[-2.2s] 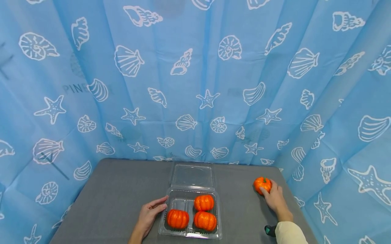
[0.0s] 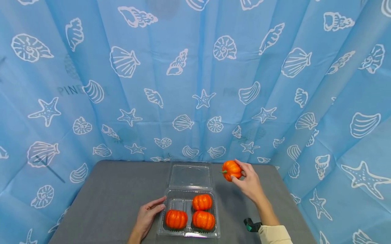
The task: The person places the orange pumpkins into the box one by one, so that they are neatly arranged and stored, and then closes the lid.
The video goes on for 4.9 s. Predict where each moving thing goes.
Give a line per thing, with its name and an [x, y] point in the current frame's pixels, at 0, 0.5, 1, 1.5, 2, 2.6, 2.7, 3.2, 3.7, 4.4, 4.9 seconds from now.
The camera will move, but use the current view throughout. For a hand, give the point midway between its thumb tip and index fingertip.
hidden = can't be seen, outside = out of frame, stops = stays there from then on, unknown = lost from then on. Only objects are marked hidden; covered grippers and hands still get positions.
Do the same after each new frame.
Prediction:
small orange pumpkin: [232, 170] [221, 168] [209, 174] [199, 178] [191, 186] [183, 192] [182, 193] [179, 196] [179, 196] [178, 197] [175, 199]
right hand: [237, 168] [226, 167] [215, 173] [205, 178] [196, 186] [188, 190] [187, 192] [183, 195] [183, 195] [181, 195] [179, 198]

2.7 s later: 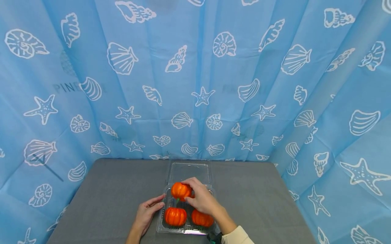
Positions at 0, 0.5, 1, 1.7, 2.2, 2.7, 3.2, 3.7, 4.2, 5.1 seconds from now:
small orange pumpkin: [181, 191] [179, 194] [178, 194] [177, 195] [174, 197] [178, 199] stops
right hand: [186, 190] [183, 193] [182, 193] [181, 193] [179, 196] [186, 187] [203, 181] [211, 180] stops

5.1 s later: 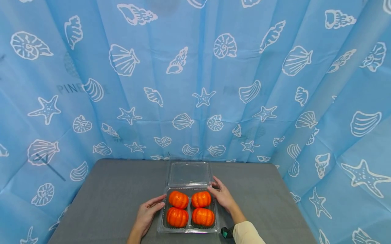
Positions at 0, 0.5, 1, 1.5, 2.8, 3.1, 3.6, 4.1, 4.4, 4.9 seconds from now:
right hand: [214, 183] [214, 182] [214, 180] [214, 177] [218, 182] [218, 186] [219, 190] [219, 192] [219, 193] [219, 198]

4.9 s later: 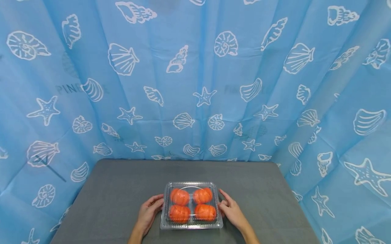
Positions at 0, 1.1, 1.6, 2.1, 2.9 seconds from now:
small orange pumpkin: [180, 197] [181, 176] stops
clear plastic box with hinged lid: [192, 205] [191, 184] [194, 182] stops
left hand: [167, 197] [171, 197] [175, 198] stops

